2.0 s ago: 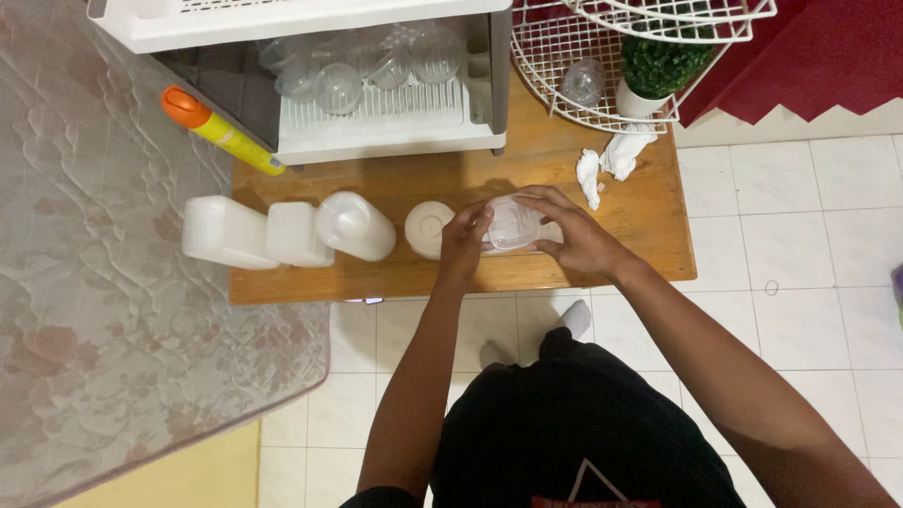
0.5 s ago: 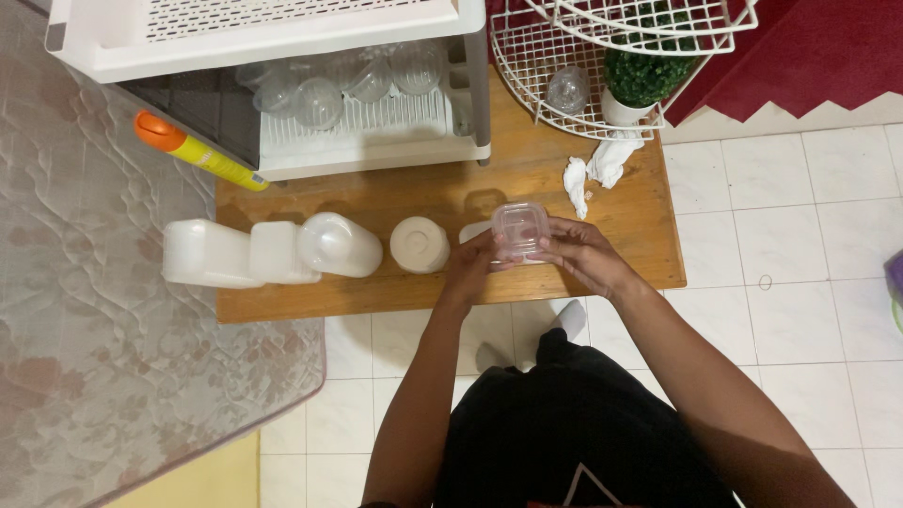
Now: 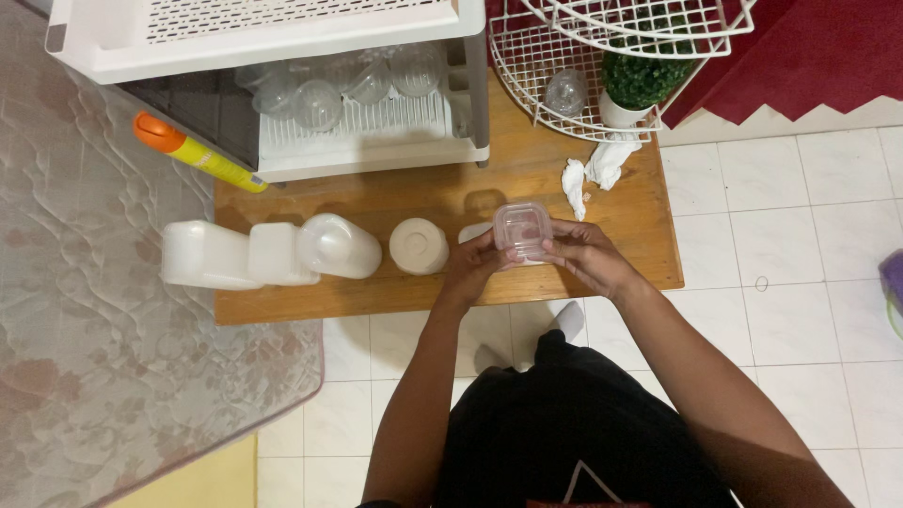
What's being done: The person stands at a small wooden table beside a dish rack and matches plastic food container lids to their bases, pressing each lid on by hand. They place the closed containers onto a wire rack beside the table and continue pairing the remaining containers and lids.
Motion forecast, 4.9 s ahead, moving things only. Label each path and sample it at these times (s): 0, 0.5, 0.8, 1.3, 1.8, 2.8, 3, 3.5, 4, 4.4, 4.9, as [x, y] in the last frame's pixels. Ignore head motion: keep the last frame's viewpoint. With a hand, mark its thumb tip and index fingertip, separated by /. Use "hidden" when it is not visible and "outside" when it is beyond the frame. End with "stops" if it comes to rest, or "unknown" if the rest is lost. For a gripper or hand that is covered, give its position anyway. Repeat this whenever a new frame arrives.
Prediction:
small clear square container with lid: [522, 233] [521, 220] [530, 200] [585, 152] [658, 5] outside outside outside outside stops
left hand: [512, 253]/[511, 226] [513, 235]/[514, 217] [522, 217]/[518, 198] [570, 179]/[562, 146] [578, 104]/[561, 57] [574, 14]/outside [575, 12]/outside [574, 9]/outside [565, 2]/outside [567, 40]/[574, 6] [514, 173]/[516, 159]
right hand: [543, 242]/[530, 227] [546, 227]/[538, 204] [547, 237]/[547, 191] [605, 192]/[601, 159] [672, 48]/[675, 2] outside outside outside outside outside [550, 139]/[542, 135]

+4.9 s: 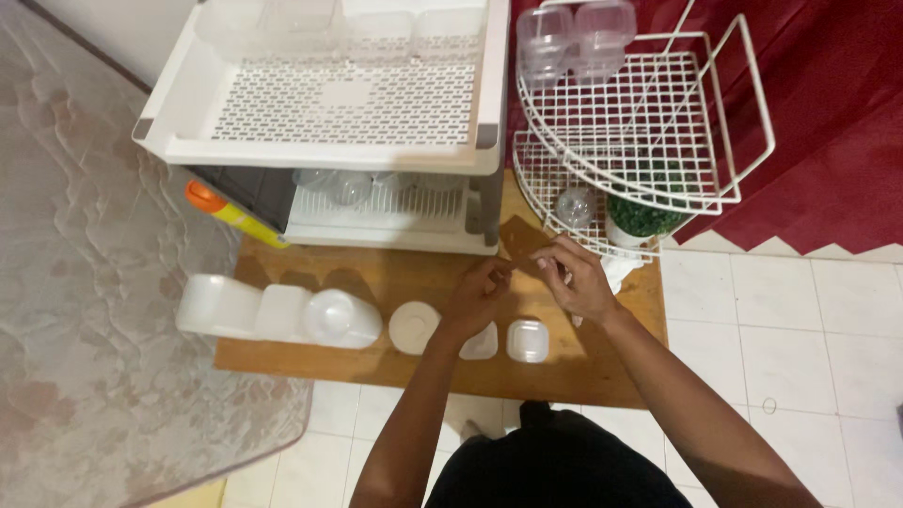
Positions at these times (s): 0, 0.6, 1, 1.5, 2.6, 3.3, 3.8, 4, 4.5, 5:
small clear square container base: [480, 340] [478, 336] [477, 337] [480, 340] [506, 347] [518, 353] [519, 342] [518, 343] [514, 348] [512, 371]
small clear square lid: [528, 340] [520, 342] [523, 344] [513, 346] [512, 345] [519, 352] [519, 338] [518, 339] [514, 344] [512, 370]
left hand: [507, 283]/[512, 270] [477, 365]/[466, 316] [479, 362]/[465, 316] [494, 367]/[475, 314] [495, 348]/[496, 322] [496, 346]/[504, 329] [512, 359]/[508, 322] [512, 362]/[505, 319] [508, 372]/[503, 328] [495, 346]/[495, 357]
right hand: [542, 263]/[536, 257] [525, 366]/[523, 316] [526, 365]/[536, 317] [512, 373]/[513, 323] [515, 373]/[515, 326] [540, 337]/[531, 338] [537, 342]/[532, 333] [531, 359]/[527, 336] [526, 367]/[522, 341] [530, 343]/[526, 355]

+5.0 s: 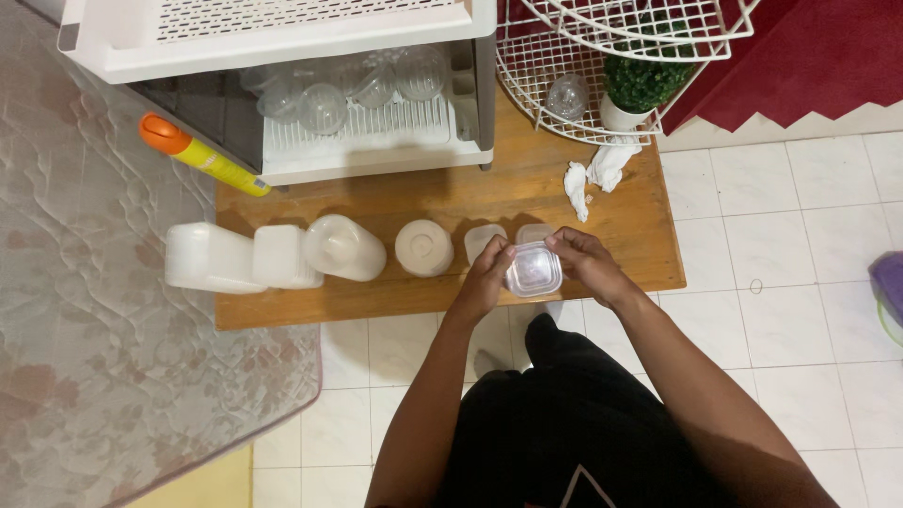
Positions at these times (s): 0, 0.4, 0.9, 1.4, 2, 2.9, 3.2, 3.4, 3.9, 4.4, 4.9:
small clear square container base: [533, 271] [540, 264] [557, 217] [629, 102] outside outside outside stops
small clear square lid: [533, 268] [540, 261] [558, 213] [630, 95] outside outside outside stops
left hand: [512, 247]/[514, 259] [515, 245]/[525, 241] [531, 201]/[544, 191] [580, 112]/[578, 89] [610, 15]/outside [608, 9]/outside [605, 11]/outside [604, 9]/outside [605, 7]/outside [606, 4]/outside [591, 12]/outside
right hand: [549, 237]/[545, 251] [566, 234]/[550, 244] [565, 256]/[562, 211] [637, 143]/[636, 99] outside outside outside outside outside outside outside

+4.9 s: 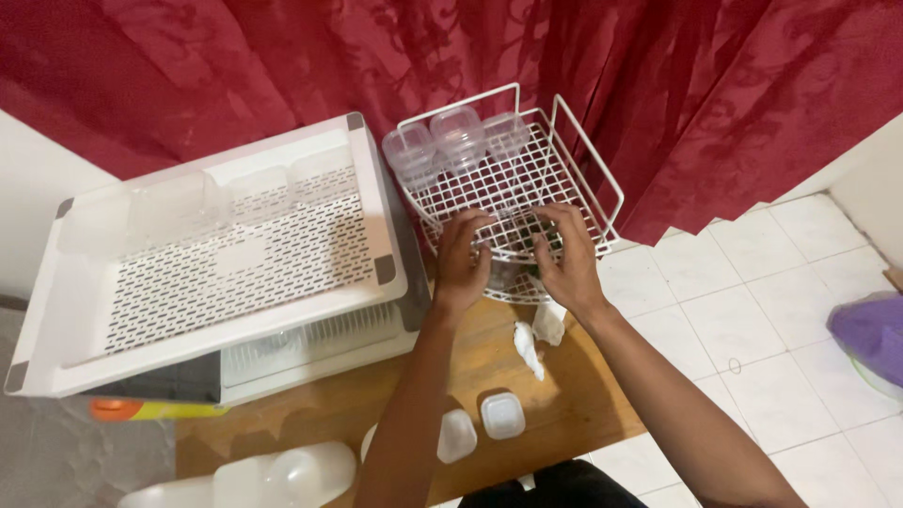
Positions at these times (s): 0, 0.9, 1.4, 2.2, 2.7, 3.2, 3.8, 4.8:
clear rectangular container base: [147, 500] [147, 500] [147, 500] [147, 500] [155, 497] [171, 493] [152, 479] [164, 489]
clear rectangular lid: [240, 484] [240, 484] [240, 484] [240, 484] [236, 472] [233, 483] [147, 476] [143, 498]
left hand: [484, 246]/[491, 223] [374, 480]/[376, 466] outside outside outside outside outside outside
right hand: [538, 235]/[537, 210] [415, 464]/[403, 449] outside outside outside/[210, 455] outside/[209, 456] outside/[97, 474] outside/[97, 493]

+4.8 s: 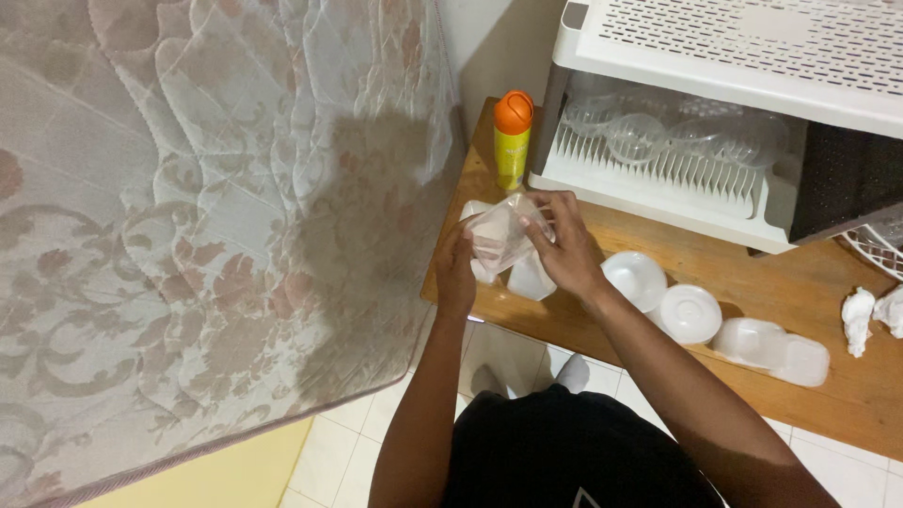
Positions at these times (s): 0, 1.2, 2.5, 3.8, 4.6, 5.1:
clear rectangular container base: [504, 234] [524, 261] [536, 262] [721, 202] outside outside
clear rectangular lid: [512, 229] [524, 257] [537, 256] [729, 195] outside outside
left hand: [468, 230]/[480, 218] [486, 231]/[512, 245] [499, 229]/[526, 245] [676, 160]/[685, 179] [783, 36]/outside [770, 56]/outside
right hand: [522, 221]/[527, 196] [532, 229]/[528, 242] [560, 226]/[549, 244] [716, 252]/[737, 220] outside [855, 16]/outside

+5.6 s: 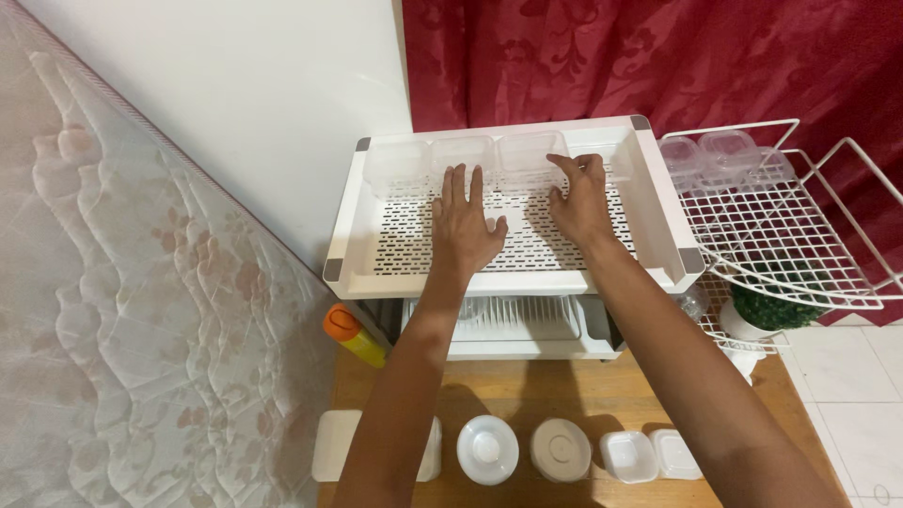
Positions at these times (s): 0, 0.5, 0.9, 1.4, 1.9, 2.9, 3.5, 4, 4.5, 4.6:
clear rectangular container base: [336, 444] [336, 444] [336, 444] [336, 444] [336, 444] [339, 444] [336, 471] [345, 475] [369, 483] [378, 486]
clear rectangular lid: [427, 449] [427, 449] [427, 449] [427, 449] [427, 449] [410, 433] [376, 443] [374, 449] [379, 470] [386, 474]
left hand: [501, 219]/[474, 167] [504, 220]/[475, 168] [500, 215]/[485, 173] [453, 275]/[462, 260] [363, 429]/[329, 409] [372, 459]/[322, 437] [385, 485]/[331, 455] [385, 501]/[339, 456] [343, 464]/[368, 443] [346, 463]/[374, 448]
right hand: [555, 193]/[549, 158] [565, 196]/[561, 154] [571, 178]/[575, 149] [491, 246]/[482, 239] [397, 433]/[385, 381] [424, 466]/[410, 401] [374, 486]/[371, 417] [367, 496]/[367, 421] [376, 477]/[394, 412] [399, 438]/[394, 429]

